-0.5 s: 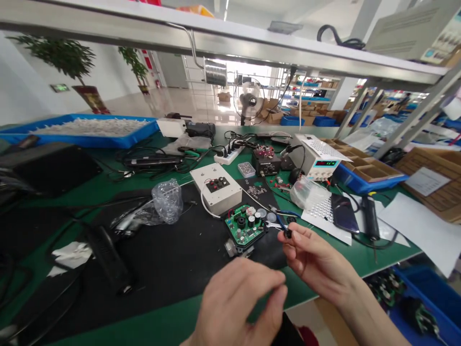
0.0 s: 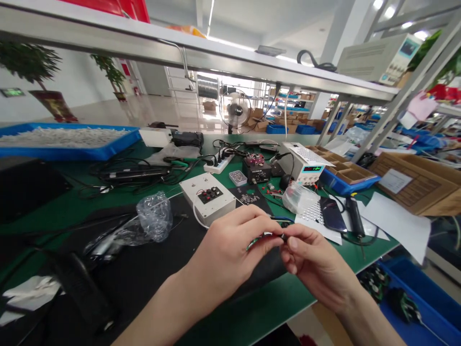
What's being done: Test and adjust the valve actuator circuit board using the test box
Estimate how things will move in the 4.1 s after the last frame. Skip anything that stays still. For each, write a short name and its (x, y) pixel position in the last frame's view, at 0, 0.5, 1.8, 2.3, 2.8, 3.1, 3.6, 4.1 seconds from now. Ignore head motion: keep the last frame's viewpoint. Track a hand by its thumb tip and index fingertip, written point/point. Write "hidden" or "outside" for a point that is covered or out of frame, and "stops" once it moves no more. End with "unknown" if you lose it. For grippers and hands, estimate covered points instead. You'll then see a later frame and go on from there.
small black cylindrical component: (285, 237) (268, 236) (258, 230) (256, 230) (255, 227) (259, 228) hidden hidden
left hand: (276, 237)/(284, 237) (263, 237)/(265, 239) (249, 260)/(243, 210) (250, 262)/(248, 212) (256, 262)/(251, 218) (265, 234)/(264, 227) (262, 229)/(263, 227) (262, 230)/(267, 227)
right hand: (287, 244)/(283, 237) (268, 236)/(267, 235) (265, 228)/(260, 236) (256, 225)/(255, 232) (254, 227)/(258, 227) (256, 226)/(266, 219) (285, 223)/(284, 226) (291, 233)/(290, 234)

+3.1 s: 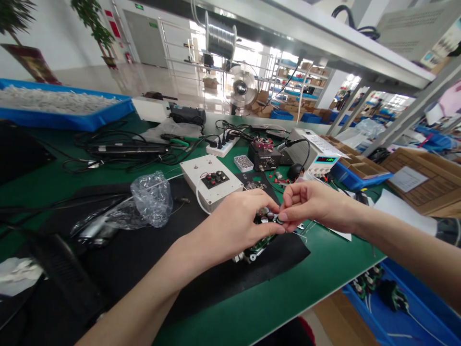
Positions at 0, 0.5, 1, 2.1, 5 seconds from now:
silver open-end wrench: (291, 225) (291, 225) (291, 223) (328, 216) (314, 230)
right hand: (279, 219)/(287, 212) (298, 215)/(295, 218) (300, 225)/(299, 226) (343, 224)/(345, 231) (349, 258)/(339, 256)

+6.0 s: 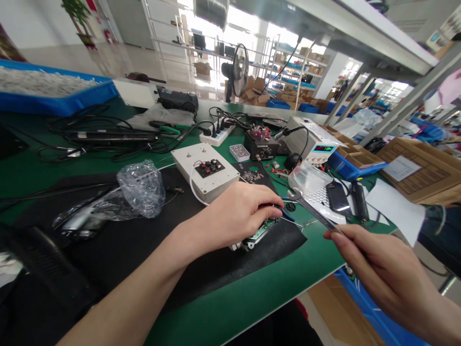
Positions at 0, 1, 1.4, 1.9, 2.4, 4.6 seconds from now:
valve actuator with green circuit board: (256, 228) (254, 220) (254, 220) (255, 219) (256, 219) (258, 215)
silver open-end wrench: (322, 219) (282, 200) (278, 187) (281, 185) (275, 185) (327, 204)
left hand: (282, 210)/(288, 209) (267, 183)/(263, 187) (260, 196)/(256, 205) (261, 256)/(246, 209) (253, 247)/(247, 201) (240, 235)/(276, 208)
right hand: (335, 242)/(327, 242) (274, 208)/(286, 211) (270, 206)/(284, 217) (272, 206)/(280, 217) (270, 208)/(276, 217) (334, 230)/(321, 221)

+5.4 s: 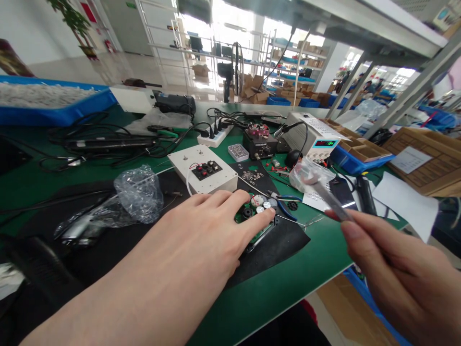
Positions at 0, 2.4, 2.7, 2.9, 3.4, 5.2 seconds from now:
silver open-end wrench: (332, 202) (361, 191) (355, 198) (348, 199) (352, 198) (305, 221)
right hand: (332, 236)/(315, 226) (337, 230)/(322, 221) (335, 232)/(321, 222) (334, 232)/(321, 220) (334, 234)/(320, 223) (321, 247)/(310, 247)

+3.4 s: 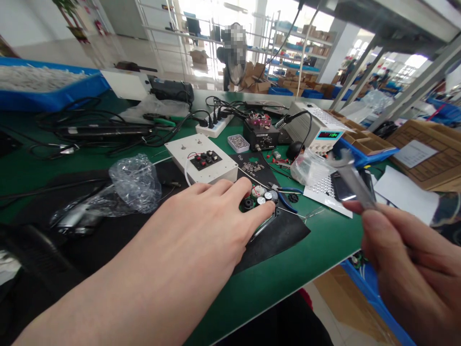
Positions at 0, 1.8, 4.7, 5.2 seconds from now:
valve actuator with green circuit board: (259, 207) (257, 208) (256, 205) (248, 198)
silver open-end wrench: (359, 188) (307, 212) (320, 202) (307, 199)
left hand: (248, 230)/(272, 205) (240, 224)/(267, 206) (256, 244)/(266, 205) (258, 211)/(246, 177)
right hand: (337, 225)/(324, 214) (324, 238)/(311, 239) (320, 223)/(309, 223) (308, 211)/(303, 222)

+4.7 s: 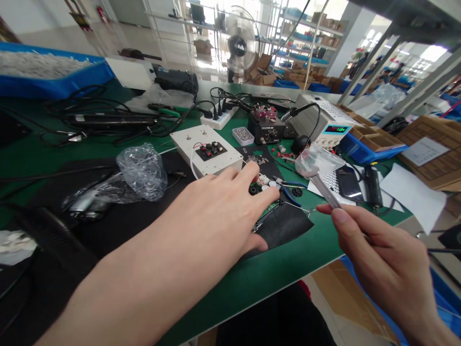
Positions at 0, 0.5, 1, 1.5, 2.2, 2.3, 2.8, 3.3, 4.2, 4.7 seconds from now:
valve actuator with green circuit board: (261, 195) (253, 189) (252, 190) (252, 189) (252, 187) (251, 188) (251, 188) (253, 189) stops
silver open-end wrench: (326, 193) (314, 190) (299, 177) (295, 184) (312, 162) (294, 183) (298, 178) (298, 171) (328, 142) (297, 177)
left hand: (260, 233)/(272, 196) (262, 202)/(251, 168) (263, 200)/(252, 166) (266, 201)/(249, 165) (263, 200)/(250, 165) (264, 200)/(251, 167) (264, 201)/(250, 167) stops
right hand: (327, 214)/(315, 214) (315, 202)/(309, 213) (302, 183)/(319, 211) (303, 188)/(314, 210) (311, 176)/(312, 198) (302, 188)/(307, 208) (304, 185)/(310, 206) (305, 178)/(314, 198) (339, 151)/(329, 173) (306, 184)/(321, 202)

